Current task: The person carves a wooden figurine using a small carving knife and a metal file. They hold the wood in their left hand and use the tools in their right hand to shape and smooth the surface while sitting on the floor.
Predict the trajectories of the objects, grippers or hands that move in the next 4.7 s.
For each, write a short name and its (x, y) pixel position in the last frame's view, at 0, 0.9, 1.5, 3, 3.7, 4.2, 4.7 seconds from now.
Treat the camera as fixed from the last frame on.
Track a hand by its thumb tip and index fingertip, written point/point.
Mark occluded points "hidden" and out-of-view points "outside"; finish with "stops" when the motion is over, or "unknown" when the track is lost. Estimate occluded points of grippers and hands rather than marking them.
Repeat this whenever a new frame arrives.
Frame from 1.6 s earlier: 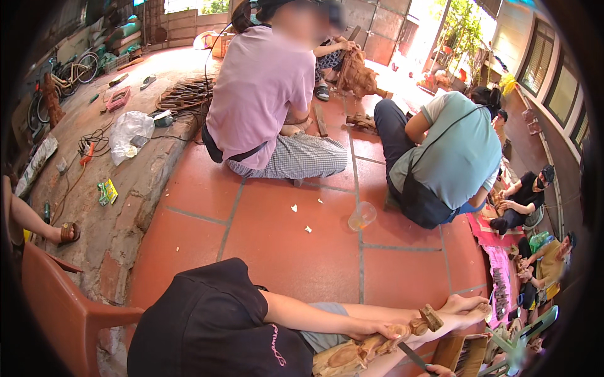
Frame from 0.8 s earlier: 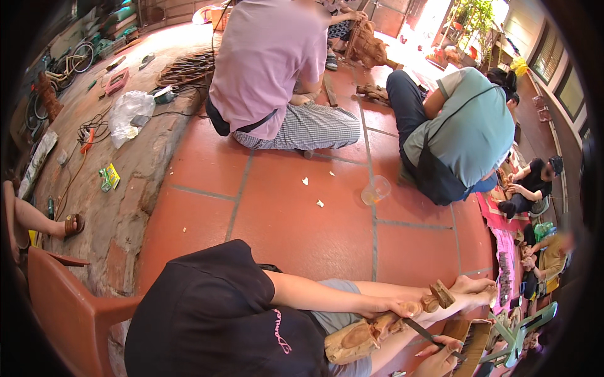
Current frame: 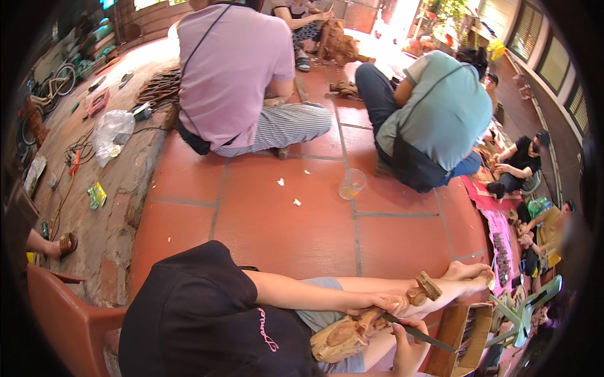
carved wooden figurine: (371, 321) (418, 313) stops
flat metal carving blade: (419, 335) (438, 359) (421, 359) (426, 351) (426, 357) (425, 360) (431, 366)
left hand: (397, 305)/(403, 310) (432, 292)/(436, 302) (427, 299)/(433, 299) (427, 292)/(431, 299) (426, 292)/(429, 301) (426, 292)/(429, 299) (428, 295)/(432, 296)
right hand: (398, 324)/(402, 320) (439, 348)/(436, 354) (420, 345)/(425, 342) (429, 333)/(426, 337) (427, 341)/(424, 347) (426, 344)/(422, 349) (443, 366)/(429, 362)

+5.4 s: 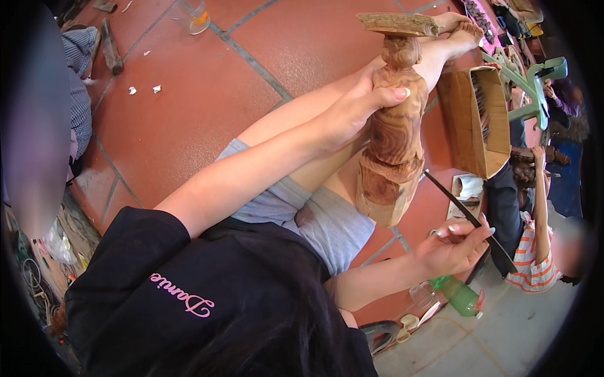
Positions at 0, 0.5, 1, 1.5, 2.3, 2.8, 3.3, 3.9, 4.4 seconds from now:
flat metal carving blade: (473, 220) (447, 221) (455, 223) (449, 218) (447, 212) (451, 221) (447, 222) stops
left hand: (405, 91)/(401, 69) (402, 90)/(397, 74) (400, 101)/(391, 78) (410, 97)/(399, 82) stops
right hand: (491, 234)/(481, 218) (443, 188)/(443, 191) (470, 217)/(444, 202) (453, 191)/(430, 189) (455, 199)/(430, 191) (451, 183)/(428, 186) (452, 200)/(428, 193) (453, 198)/(427, 192) (453, 195)/(426, 192)

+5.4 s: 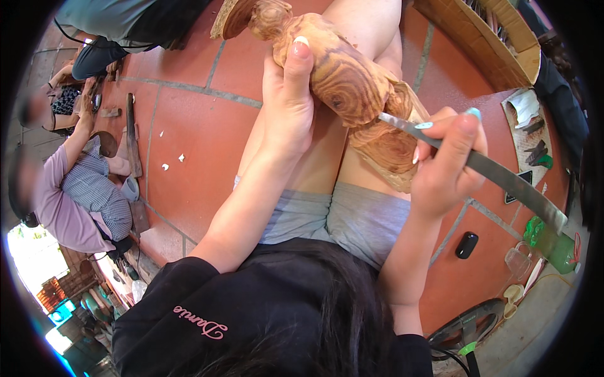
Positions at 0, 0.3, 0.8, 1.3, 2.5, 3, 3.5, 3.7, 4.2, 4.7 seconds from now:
carved wooden figurine: (344, 80) (349, 82) (347, 82) (348, 81) (358, 72) (342, 88) (325, 86) (319, 85) (326, 84) (329, 82)
flat metal carving blade: (477, 161) (478, 171) (480, 170) (480, 157) (497, 136) (513, 163) (488, 179) (482, 183) stops
left hand: (294, 42)/(322, 31) (296, 42)/(320, 31) (292, 43)/(320, 32) (294, 43)/(319, 34) (368, 95)/(325, 28) (350, 130)/(327, 27) (319, 97)/(301, 37) (299, 93)/(285, 38) (300, 83)/(293, 35) (312, 82)/(303, 31)
right hand: (468, 116)/(432, 137) (448, 106)/(422, 127) (450, 108)/(422, 130) (451, 103)/(423, 128) (515, 112)/(482, 125) (544, 173)/(497, 147) (478, 159)/(471, 159) (461, 163)/(468, 164) (457, 155)/(465, 159) (461, 158)/(463, 158)

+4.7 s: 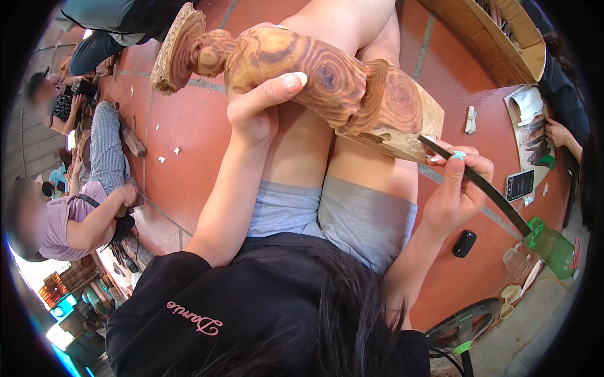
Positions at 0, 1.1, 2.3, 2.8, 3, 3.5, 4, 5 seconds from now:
flat metal carving blade: (480, 182) (483, 134) (478, 113) (477, 116) (479, 117) (482, 129) (485, 172) (477, 198)
right hand: (457, 156)/(460, 157) (469, 135)/(462, 131) (467, 120)/(461, 122) (470, 126)/(462, 125) (471, 122)/(462, 122) (476, 136)/(467, 134) (470, 150)/(465, 150) (456, 162)/(459, 163)

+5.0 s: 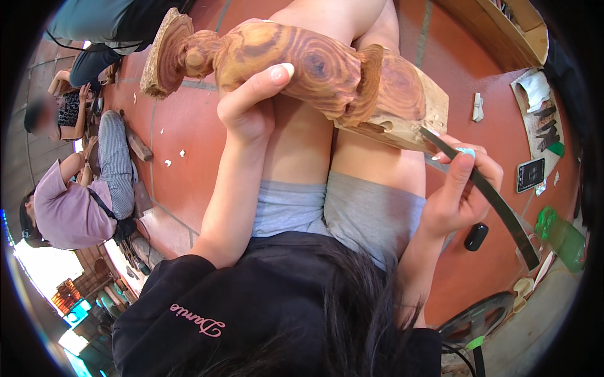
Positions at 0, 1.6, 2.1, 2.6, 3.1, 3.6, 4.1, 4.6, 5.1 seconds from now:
carved wooden figurine: (304, 68) (302, 65) (302, 65) (310, 65) (322, 72) (323, 62) (320, 60) (314, 67) (303, 67)
flat metal carving blade: (488, 190) (487, 134) (483, 121) (489, 127) (488, 125) (496, 147) (489, 154) (494, 178) (496, 179)
left hand: (264, 70)/(269, 22) (276, 71)/(277, 21) (267, 71)/(267, 22) (262, 69)/(270, 21) (264, 62)/(264, 23) (278, 48)/(281, 26) (273, 43)/(277, 24) (276, 57)/(273, 25) (276, 70)/(264, 27)
right hand: (464, 152)/(467, 153) (472, 122)/(463, 127) (472, 118)/(459, 125) (474, 117)/(463, 121) (458, 113)/(455, 118) (475, 116)/(466, 117) (472, 119)/(464, 109) (466, 130)/(469, 120) (464, 135)/(472, 145)

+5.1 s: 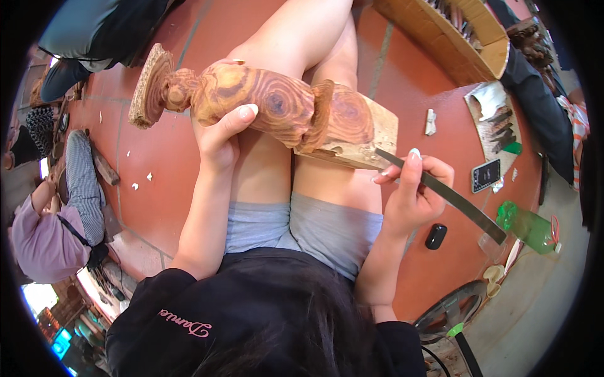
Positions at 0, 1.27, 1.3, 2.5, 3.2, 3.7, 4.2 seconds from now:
flat metal carving blade: (442, 189) (421, 212) (421, 212) (407, 217) (412, 215) (406, 217) (427, 214)
left hand: (248, 109)/(236, 63) (252, 107)/(246, 59) (252, 106)/(246, 59) (260, 102)/(252, 69) (256, 103)/(250, 63) (248, 106)/(243, 61) (247, 105)/(244, 61)
right hand: (411, 156)/(419, 163) (400, 157)/(418, 179) (400, 157)/(418, 179) (383, 160)/(404, 184) (397, 161)/(413, 189) (388, 160)/(398, 192) (407, 161)/(424, 182)

